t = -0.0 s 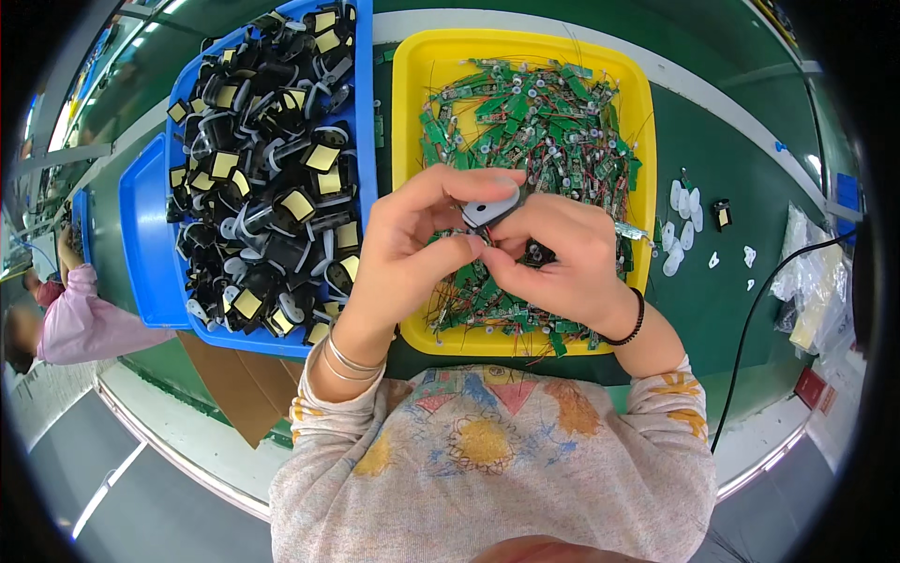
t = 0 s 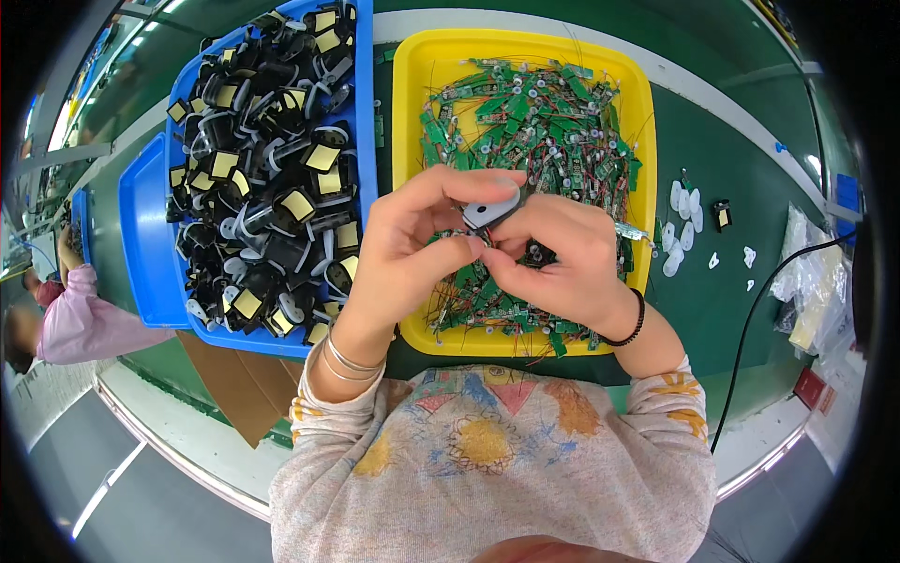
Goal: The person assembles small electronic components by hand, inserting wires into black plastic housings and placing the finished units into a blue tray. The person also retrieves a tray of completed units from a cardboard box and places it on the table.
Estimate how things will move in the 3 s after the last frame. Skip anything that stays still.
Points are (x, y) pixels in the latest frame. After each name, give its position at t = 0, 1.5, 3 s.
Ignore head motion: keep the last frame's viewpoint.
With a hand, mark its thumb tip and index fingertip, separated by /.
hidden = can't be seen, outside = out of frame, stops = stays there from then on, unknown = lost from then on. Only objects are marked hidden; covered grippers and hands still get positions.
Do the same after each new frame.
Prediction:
black and grey plastic housing: (491, 214) (533, 58) outside
left hand: (472, 241)/(502, 192) (506, 355)/(484, 147) (265, 182)/(241, 180)
right hand: (493, 249)/(505, 240) (572, 87)/(571, 69) (567, 158)/(564, 145)

